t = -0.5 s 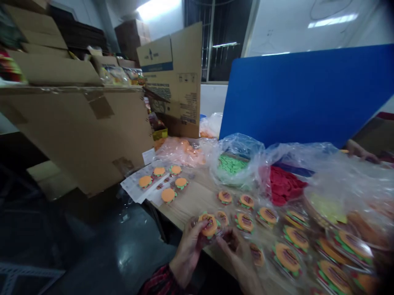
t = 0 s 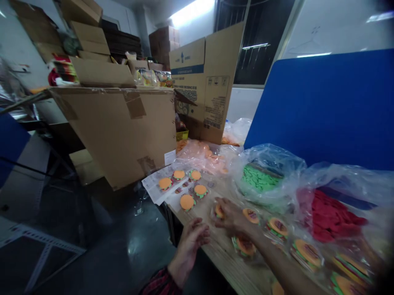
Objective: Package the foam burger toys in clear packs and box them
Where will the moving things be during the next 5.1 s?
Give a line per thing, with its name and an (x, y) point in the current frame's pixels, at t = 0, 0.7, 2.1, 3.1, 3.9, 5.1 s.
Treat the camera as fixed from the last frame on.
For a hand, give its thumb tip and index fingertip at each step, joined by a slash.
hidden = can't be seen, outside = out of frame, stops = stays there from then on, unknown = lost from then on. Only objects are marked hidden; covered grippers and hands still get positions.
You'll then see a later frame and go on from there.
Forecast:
foam burger in clear pack: (219, 211) (218, 182) (222, 188) (228, 202) stops
foam burger in clear pack: (200, 190) (200, 190) (200, 190) (242, 245) outside outside
left hand: (207, 225)/(202, 220) (191, 213)/(190, 214) (184, 213)/(184, 217) (234, 229)/(253, 241) outside outside
right hand: (217, 225)/(214, 201) (217, 183)/(214, 180) (216, 182)/(216, 182) (269, 225)/(253, 212) outside outside

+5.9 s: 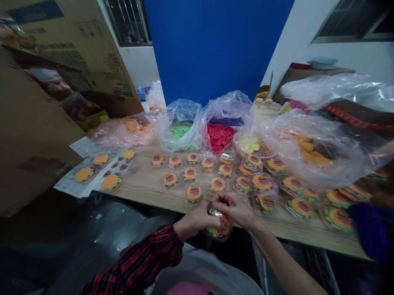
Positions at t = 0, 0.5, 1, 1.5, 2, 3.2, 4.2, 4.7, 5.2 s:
foam burger in clear pack: (218, 223) (216, 207) (220, 215) (215, 206) (210, 192) (235, 209) hidden hidden (245, 212)
left hand: (222, 225)/(227, 218) (223, 207)/(224, 194) (224, 217)/(228, 206) (223, 206)/(223, 198) (215, 190)/(212, 184) (243, 223)/(244, 205) unknown
right hand: (210, 203)/(216, 208) (227, 195)/(230, 205) (218, 194)/(226, 203) (224, 192)/(230, 202) (222, 195)/(225, 207) (249, 201)/(251, 208) outside outside outside

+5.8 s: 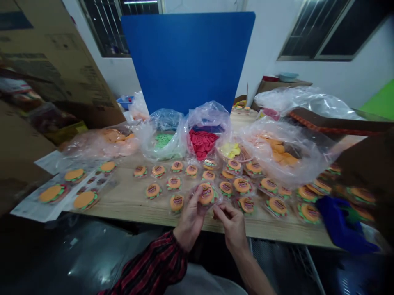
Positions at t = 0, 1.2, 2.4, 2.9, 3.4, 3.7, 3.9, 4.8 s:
foam burger in clear pack: (206, 194) (127, 195) (135, 184) stops
foam burger in clear pack: (86, 200) (86, 200) (105, 195) (135, 186) (172, 193) (193, 200) (198, 205) (212, 228)
left hand: (204, 188)/(202, 185) (116, 192)/(116, 195) (67, 198)/(90, 195) (109, 183)/(128, 180) (161, 193)/(168, 186) (189, 200)/(190, 187) (199, 206)/(198, 190) (214, 226)/(215, 214)
right hand: (214, 207)/(214, 218) (119, 220)/(127, 224) (113, 170)/(105, 169) (140, 195)/(114, 190) (179, 183)/(178, 183) (201, 191)/(201, 197) (208, 195)/(208, 201) (203, 203)/(208, 210)

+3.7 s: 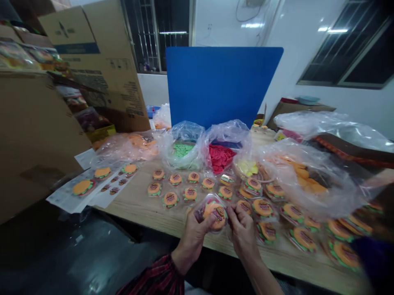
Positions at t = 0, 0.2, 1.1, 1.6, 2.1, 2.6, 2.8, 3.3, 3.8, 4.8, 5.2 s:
foam burger in clear pack: (214, 215) (218, 221) (234, 251) (229, 237) (231, 250) (233, 249) (233, 255) (234, 261) (238, 238) (244, 244) (242, 244)
left hand: (216, 214)/(215, 201) (226, 222)/(223, 206) (240, 248)/(239, 235) (239, 243)/(232, 234) (240, 253)/(235, 240) (239, 253)/(235, 239) (241, 260)/(234, 247) (237, 261)/(229, 250) (248, 251)/(244, 229) (270, 246)/(261, 232) (267, 245)/(260, 234)
right hand: (226, 207)/(224, 213) (234, 213)/(232, 219) (228, 220)/(232, 228) (234, 218)/(237, 226) (229, 223)/(233, 232) (231, 228)/(230, 230) (228, 228)/(230, 235) (230, 232)/(233, 242) (246, 219)/(248, 227) outside outside

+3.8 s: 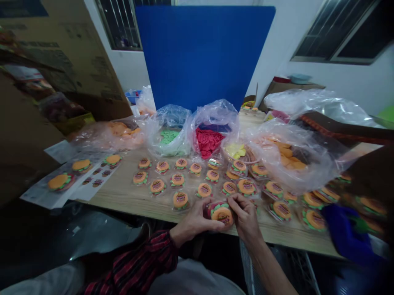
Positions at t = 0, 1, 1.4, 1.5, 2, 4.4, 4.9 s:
foam burger in clear pack: (221, 216) (231, 220) (230, 221) (230, 218) (237, 212) (171, 166) (171, 166)
left hand: (226, 227)/(224, 207) (248, 220)/(242, 209) (245, 219)/(240, 210) (246, 218)/(241, 210) (246, 208)/(240, 201) (113, 155)/(108, 155) (100, 154)/(100, 156)
right hand: (227, 198)/(229, 205) (391, 252)/(385, 256) (389, 249)/(385, 252) outside/(388, 260) (366, 259)/(361, 264) unknown

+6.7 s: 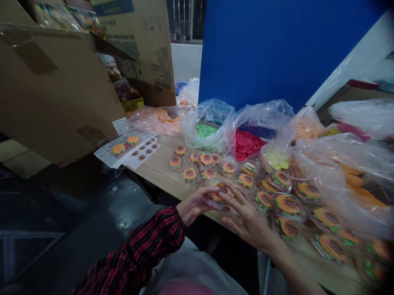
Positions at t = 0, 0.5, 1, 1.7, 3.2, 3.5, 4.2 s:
foam burger in clear pack: (219, 194) (229, 203) (228, 213) (227, 203) (232, 190) (241, 214) (247, 226)
left hand: (220, 190)/(225, 188) (234, 213)/(234, 194) (234, 219)/(230, 196) (231, 205)/(228, 190) (239, 194)/(229, 185) (248, 233)/(250, 212) (251, 240)/(256, 221)
right hand: (224, 214)/(219, 192) (240, 193)/(237, 200) (234, 192)/(237, 201) (242, 199)/(244, 211) (229, 208)/(228, 212) (240, 209)/(240, 207) (249, 209)/(251, 215)

